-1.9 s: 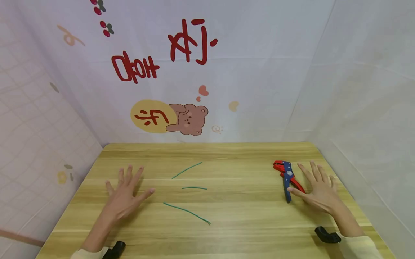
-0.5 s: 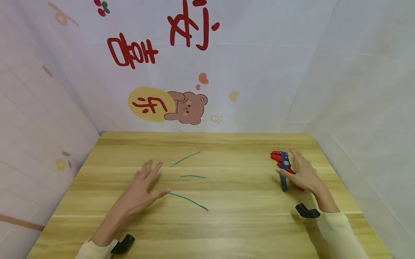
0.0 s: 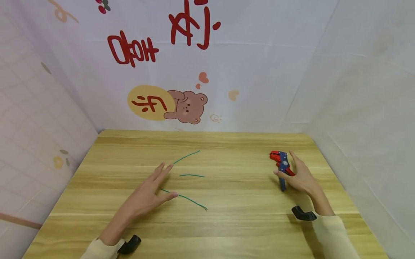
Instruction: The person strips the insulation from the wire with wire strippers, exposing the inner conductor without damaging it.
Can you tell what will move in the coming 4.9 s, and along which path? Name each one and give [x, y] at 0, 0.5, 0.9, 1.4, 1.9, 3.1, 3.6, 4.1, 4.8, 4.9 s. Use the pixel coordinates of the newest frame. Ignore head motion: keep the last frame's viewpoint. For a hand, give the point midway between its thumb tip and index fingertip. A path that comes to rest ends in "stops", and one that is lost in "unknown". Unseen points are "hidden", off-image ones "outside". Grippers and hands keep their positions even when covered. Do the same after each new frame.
long green wire: [185, 197] [185, 197] [185, 197] [185, 197] [185, 197] [186, 197] [187, 195] [186, 192] [186, 189] [186, 189]
left hand: [173, 181] [181, 186] [186, 191] [188, 197] [188, 201] [187, 200] [187, 196] [187, 194] [186, 191] [186, 190]
right hand: [286, 161] [283, 166] [284, 168] [284, 168] [282, 168] [279, 178] [278, 179] [277, 176] [274, 174] [271, 173]

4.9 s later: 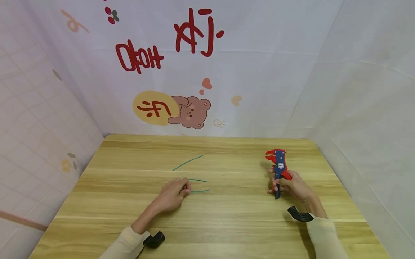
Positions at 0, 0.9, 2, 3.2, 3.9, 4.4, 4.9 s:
red and blue wire stripper: [280, 168] [266, 168] [252, 170] [235, 174] [232, 174] stops
long green wire: [189, 192] [190, 188] [194, 180] [199, 172] [202, 168] stops
left hand: [189, 193] [192, 191] [196, 183] [201, 174] [205, 170] stops
right hand: [274, 177] [258, 177] [243, 181] [227, 186] [224, 188] stops

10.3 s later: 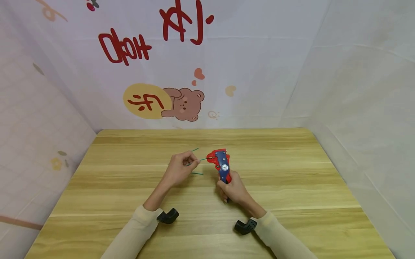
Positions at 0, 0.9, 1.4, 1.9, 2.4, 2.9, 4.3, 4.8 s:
red and blue wire stripper: [224, 170] [222, 170] [222, 171] [222, 171] [222, 171] [223, 171] [238, 159] [238, 159]
long green wire: [196, 161] [195, 164] [196, 163] [195, 164] [196, 164] [196, 163] [178, 161] [177, 165]
left hand: [198, 164] [202, 166] [201, 167] [199, 167] [199, 167] [198, 167] [185, 162] [185, 166]
right hand: [218, 183] [217, 185] [216, 186] [216, 187] [215, 187] [215, 187] [229, 168] [229, 168]

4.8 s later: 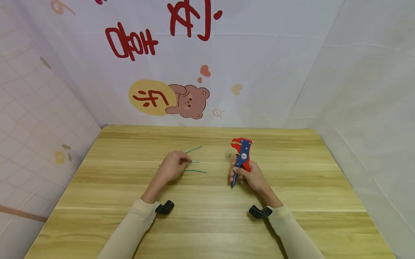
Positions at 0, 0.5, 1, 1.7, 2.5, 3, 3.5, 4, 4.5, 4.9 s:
red and blue wire stripper: [243, 158] [243, 159] [244, 158] [244, 159] [242, 162] [240, 163] [239, 164] [236, 166] [233, 169] [230, 170]
short green wire: [195, 170] [195, 170] [195, 170] [193, 170] [197, 160] [198, 157] [201, 157] [202, 158] [204, 158] [206, 158]
left hand: [189, 164] [191, 166] [195, 173] [191, 172] [195, 161] [196, 159] [198, 161] [200, 161] stops
right hand: [233, 167] [233, 168] [234, 168] [235, 169] [232, 172] [230, 173] [229, 175] [226, 177] [222, 180] [219, 183]

